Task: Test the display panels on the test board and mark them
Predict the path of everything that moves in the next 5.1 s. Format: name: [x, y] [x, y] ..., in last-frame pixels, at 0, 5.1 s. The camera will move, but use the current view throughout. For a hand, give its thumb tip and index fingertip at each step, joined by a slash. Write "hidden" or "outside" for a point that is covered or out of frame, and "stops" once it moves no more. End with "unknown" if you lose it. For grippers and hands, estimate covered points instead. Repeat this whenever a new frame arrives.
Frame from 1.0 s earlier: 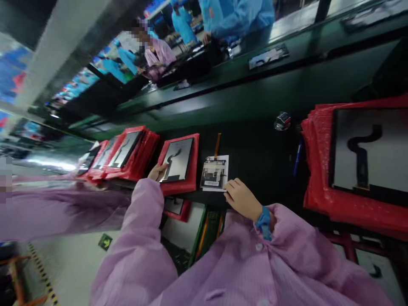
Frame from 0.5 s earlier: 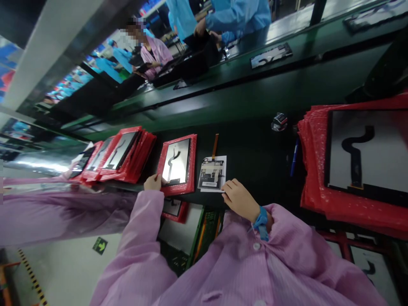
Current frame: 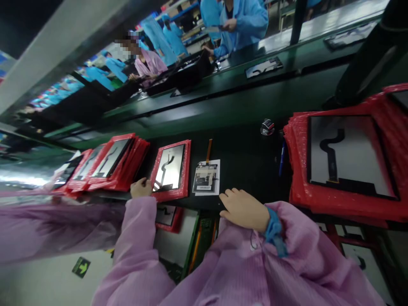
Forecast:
display panel on red bubble wrap: [170, 168] [155, 167]
right hand: [219, 207]/[221, 200] [202, 147]/[200, 141]

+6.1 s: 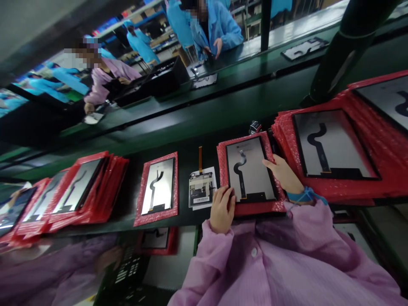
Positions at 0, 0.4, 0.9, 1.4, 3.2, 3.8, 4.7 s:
display panel on red bubble wrap: [251, 170] [250, 170] [248, 167] [227, 169] [248, 173] stops
blue marker pen: hidden hidden hidden hidden [363, 220] [271, 197] [279, 210]
left hand: [232, 197]/[234, 188] [233, 197]/[234, 188] [174, 199]/[168, 195] [146, 209]/[140, 212] [225, 215]/[228, 228] [239, 205]/[240, 203] [247, 220]/[254, 217]
right hand: [261, 161]/[262, 161] [259, 163]/[260, 159] [261, 157]/[258, 149] [234, 156]/[231, 147] [303, 201]/[288, 211] [249, 191]/[257, 199] [256, 205]/[262, 215]

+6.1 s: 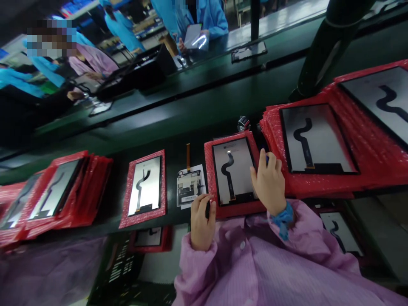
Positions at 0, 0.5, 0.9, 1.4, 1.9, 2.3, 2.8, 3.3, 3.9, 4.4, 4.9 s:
display panel on red bubble wrap: [235, 171] [235, 171] [235, 171] [237, 169] [234, 170] [234, 170] [234, 170] [234, 170] [196, 197] [124, 180] [139, 182]
left hand: [211, 201]/[212, 198] [217, 203]/[215, 195] [218, 198]/[210, 189] [189, 175]/[188, 172] [189, 156]/[189, 155] [180, 149]/[182, 148] [219, 186]/[216, 177] [219, 190]/[217, 178] [179, 208]/[180, 190] [115, 188]/[113, 182] [133, 185]/[126, 184]
right hand: [254, 166]/[262, 149] [263, 181]/[263, 175] [261, 176]/[261, 179] [252, 176]/[258, 163] [231, 160]/[236, 159] [237, 148]/[240, 146] [252, 142]/[250, 143] [234, 139]/[237, 131] [206, 154]/[206, 143] [226, 159]/[223, 153] [236, 155]/[234, 148]

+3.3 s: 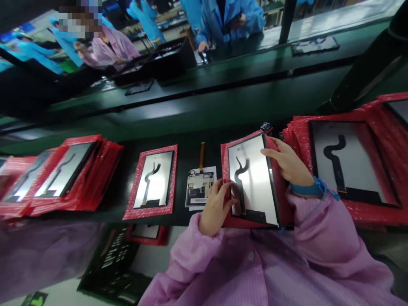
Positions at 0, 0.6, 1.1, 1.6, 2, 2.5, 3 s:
display panel on red bubble wrap: [253, 179] [214, 205] [137, 173] [150, 177] [149, 178] [149, 178] hidden
left hand: [232, 197]/[231, 184] [193, 214]/[192, 192] [126, 180]/[125, 173] [144, 179]/[137, 176] [205, 158]/[197, 157] unknown
right hand: [260, 148]/[261, 139] [234, 161]/[233, 149] [247, 168]/[244, 160] [256, 164]/[254, 155] [244, 161]/[243, 148] unknown

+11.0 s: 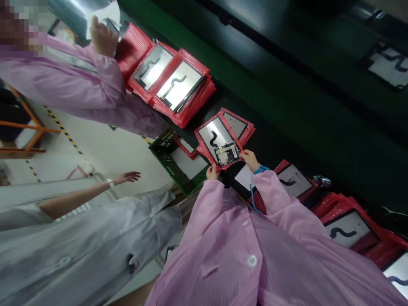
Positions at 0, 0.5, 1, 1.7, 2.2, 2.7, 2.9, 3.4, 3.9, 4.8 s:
display panel on red bubble wrap: [217, 140] [217, 142] [220, 141] [225, 141] stops
test board with beige tape: [227, 154] [225, 156] [225, 156] [264, 166] [259, 169] [253, 174] [248, 172] [249, 175] [252, 177] [251, 179]
right hand: [236, 153]/[238, 151] [234, 157]/[237, 153] [233, 157]/[234, 157] [269, 173]/[266, 171] [262, 176]/[260, 174] [253, 186]/[252, 184] [265, 188]/[266, 187] [285, 181]/[295, 177] [285, 183]/[282, 178] [277, 184]/[276, 182]

